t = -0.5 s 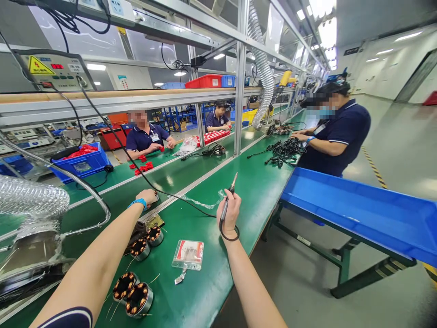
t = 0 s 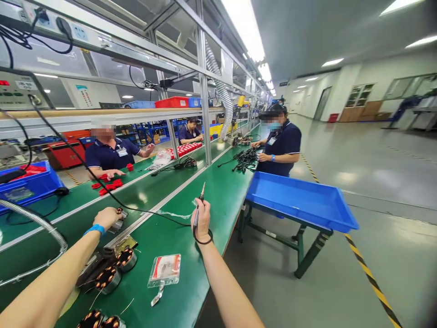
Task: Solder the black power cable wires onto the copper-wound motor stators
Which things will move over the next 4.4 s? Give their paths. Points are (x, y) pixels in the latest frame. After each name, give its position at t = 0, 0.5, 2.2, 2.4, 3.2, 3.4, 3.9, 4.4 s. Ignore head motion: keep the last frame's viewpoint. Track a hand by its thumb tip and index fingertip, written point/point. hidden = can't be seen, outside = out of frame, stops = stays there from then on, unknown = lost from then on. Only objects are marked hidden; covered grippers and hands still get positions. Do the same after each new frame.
soldering iron: (199, 208) (196, 213) outside outside outside outside outside outside
copper-wound stator: (115, 221) (73, 268) outside outside outside outside outside outside
copper-wound stator: (121, 215) (85, 264) hidden hidden outside stops
left hand: (124, 216)/(121, 217) (75, 259)/(77, 259) unknown
right hand: (199, 210)/(196, 199) (199, 211)/(196, 202) outside outside outside outside outside outside

